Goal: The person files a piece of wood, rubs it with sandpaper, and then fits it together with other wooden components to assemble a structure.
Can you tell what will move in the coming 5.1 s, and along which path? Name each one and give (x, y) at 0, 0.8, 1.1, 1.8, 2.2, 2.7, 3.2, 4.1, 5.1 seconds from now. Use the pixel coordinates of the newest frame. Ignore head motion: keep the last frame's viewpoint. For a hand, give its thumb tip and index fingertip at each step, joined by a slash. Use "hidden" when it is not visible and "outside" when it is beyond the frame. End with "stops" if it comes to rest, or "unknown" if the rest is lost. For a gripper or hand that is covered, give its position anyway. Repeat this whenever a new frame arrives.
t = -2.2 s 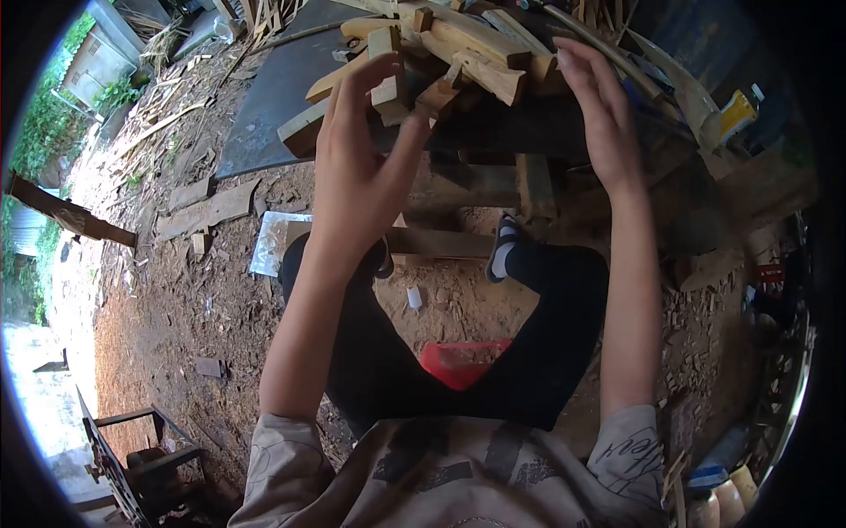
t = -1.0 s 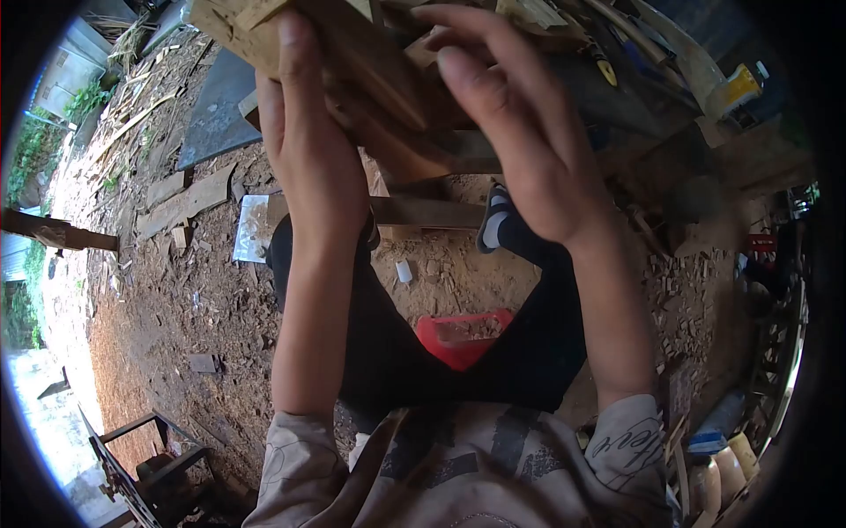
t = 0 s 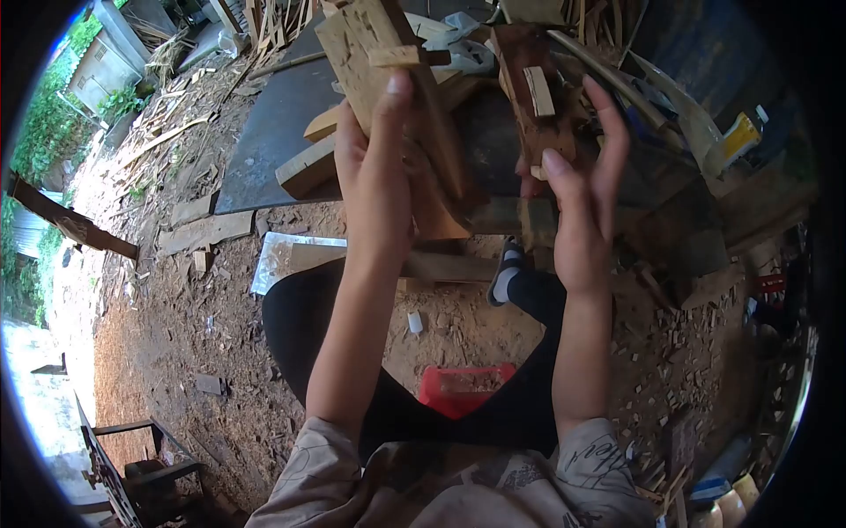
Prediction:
thick wooden block assembly with pegs and side braces: (412, 112) (222, 173) (225, 174) (256, 170) (345, 94) (407, 73) (407, 70) (406, 88) (430, 71)
curved pale wooden piece with orange bracket: (387, 109) (387, 109) (387, 109) (490, 32) (581, 46) (597, 8) (589, 9) (590, 10) (576, 13)
small reddish-brown wooden piece with pale pegs: (539, 103) (509, 121) (508, 132) stops
left hand: (395, 76)/(399, 79) (152, 181)/(201, 118) (162, 200)/(194, 143) (192, 163)/(244, 122) (381, 82)/(282, 65) (458, 80)/(352, 27) (450, 82)/(335, 32) outside outside
right hand: (551, 159)/(578, 82) (498, 153)/(515, 93) (404, 125)/(446, 114) (518, 45)/(467, 60) (590, 88)/(552, 71) (593, 57)/(580, 31) (590, 24)/(552, 21) (593, 25)/(548, 16) (561, 83)/(604, 6)

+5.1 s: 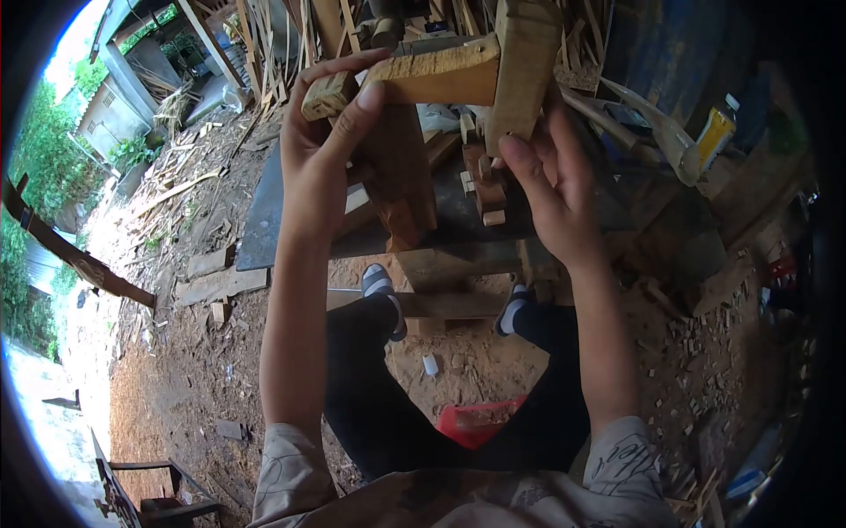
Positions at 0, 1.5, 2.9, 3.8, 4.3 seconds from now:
thick wooden block assembly with pegs and side braces: (397, 156) (380, 165) (373, 163) (382, 160) (380, 164)
curved pale wooden piece with orange bracket: (516, 73) outside (491, 100) (439, 100) (417, 82)
left hand: (368, 78)/(355, 53) (384, 95)/(372, 68) (340, 75)/(352, 69) (384, 120)/(392, 86) (423, 147)/(429, 98)
right hand: (501, 146)/(535, 61) outside (493, 126)/(490, 67) (470, 79)/(396, 76) (413, 30)/(362, 70)

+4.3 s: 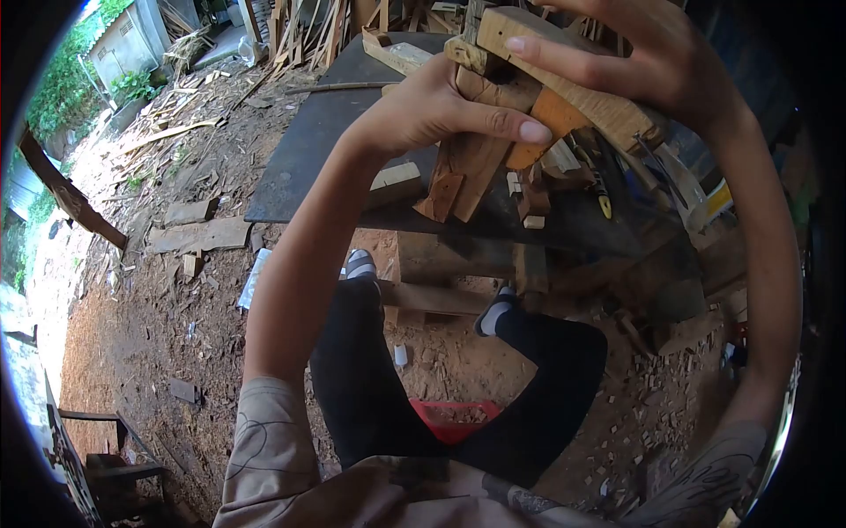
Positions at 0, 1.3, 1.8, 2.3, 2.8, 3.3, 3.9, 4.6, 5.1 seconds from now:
thick wooden block assembly with pegs and side braces: (476, 143) (465, 151) (464, 150) (465, 151) (460, 154) (462, 155) (460, 150) (456, 152) (453, 150)
curved pale wooden piece with orange bracket: (571, 87) (551, 74) (543, 57) (526, 50) (524, 48) (519, 78) (520, 67) (517, 57) (511, 61)
left hand: (536, 141)/(533, 98) (524, 139)/(516, 106) (529, 127)/(516, 107) (522, 113)/(511, 100) (521, 112)/(508, 93) (516, 100)/(494, 96) (515, 107)/(489, 102) (518, 103)/(501, 84) (506, 107)/(491, 90)
right hand: (562, 38)/(522, 51) (527, 158)/(532, 125) (515, 143)/(520, 117) (506, 132)/(506, 102) (505, 131)/(499, 100) (481, 178)/(503, 111) (439, 201)/(473, 136) (403, 177)/(527, 101) (408, 169)/(519, 100)

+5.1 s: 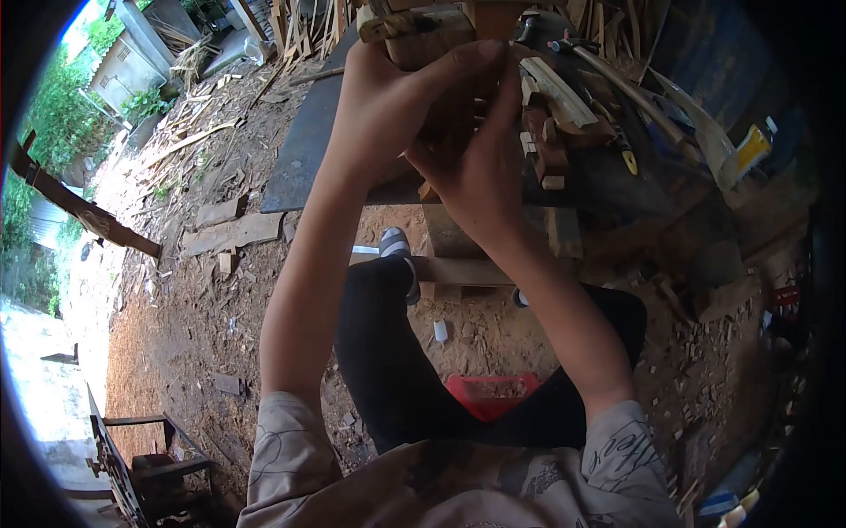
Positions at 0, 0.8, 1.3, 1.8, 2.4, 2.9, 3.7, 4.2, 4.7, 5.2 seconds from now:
thick wooden block assembly with pegs and side braces: (447, 112) (466, 109) (455, 106) (473, 110) (469, 114) (454, 93) (411, 103) (389, 117) (345, 166) (369, 218)
curved pale wooden piece with orange bracket: (492, 11) (503, 1) outside outside outside outside outside (327, 17) (215, 118) (300, 105)
left hand: (492, 57)/(477, 45) (513, 60)/(494, 37) (478, 60)/(446, 38) (521, 98)/(472, 32) (512, 99)/(480, 38) (452, 111)/(474, 40) (377, 82)/(423, 25) (397, 103)/(391, 76) (261, 152)/(293, 97) (301, 157)/(367, 113)
right hand: (406, 139)/(510, 51) (417, 142)/(520, 52) (425, 147)/(487, 42) (468, 158)/(475, 59) (465, 158)/(473, 46) (431, 173)/(500, 50) (469, 204)/(515, 104) (397, 170)/(446, 83) (414, 168)/(439, 146) (440, 247)/(466, 226)

